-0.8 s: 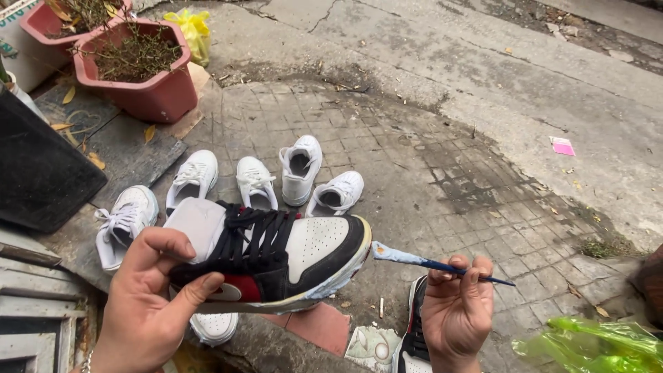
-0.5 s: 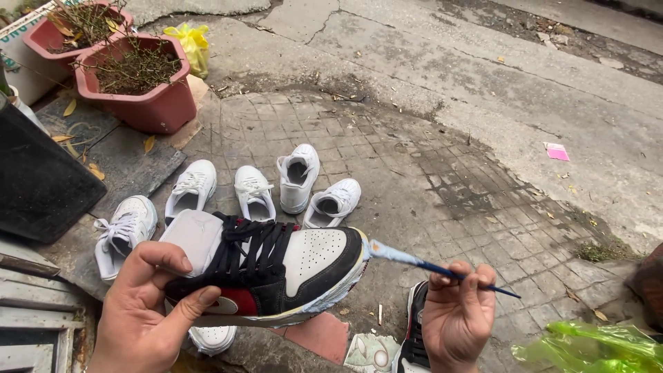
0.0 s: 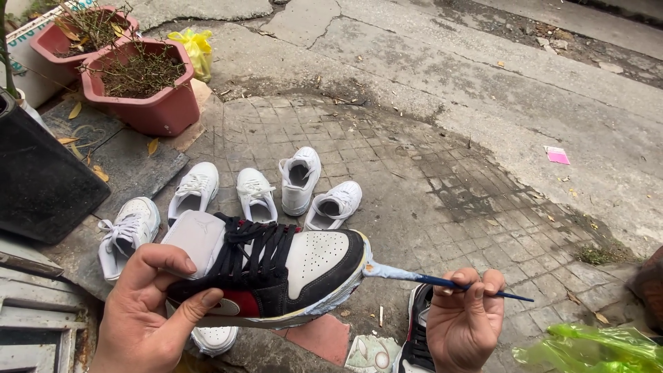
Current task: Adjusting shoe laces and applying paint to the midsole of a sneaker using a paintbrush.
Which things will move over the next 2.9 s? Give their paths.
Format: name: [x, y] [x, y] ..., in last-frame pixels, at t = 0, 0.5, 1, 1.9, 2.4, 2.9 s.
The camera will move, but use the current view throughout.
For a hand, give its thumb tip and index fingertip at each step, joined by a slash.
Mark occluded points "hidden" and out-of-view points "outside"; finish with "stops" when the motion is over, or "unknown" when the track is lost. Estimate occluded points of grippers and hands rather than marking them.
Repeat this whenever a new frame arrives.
black, white and red sneaker: [265, 274] [262, 273] [209, 224] [242, 276] [245, 288] [245, 300]
blue-handled paintbrush: [445, 283] [448, 288] [366, 278] [436, 289] [433, 302] [425, 295]
left hand: [216, 298]/[188, 276] [213, 295]/[185, 273] [186, 265]/[187, 225] [208, 278]/[184, 278] [203, 295]/[169, 281] [211, 315]/[167, 336]
right hand: [477, 286]/[484, 292] [478, 292]/[488, 298] [361, 278]/[367, 280] [471, 288]/[479, 288] [463, 293]/[471, 296] [452, 286]/[460, 290]

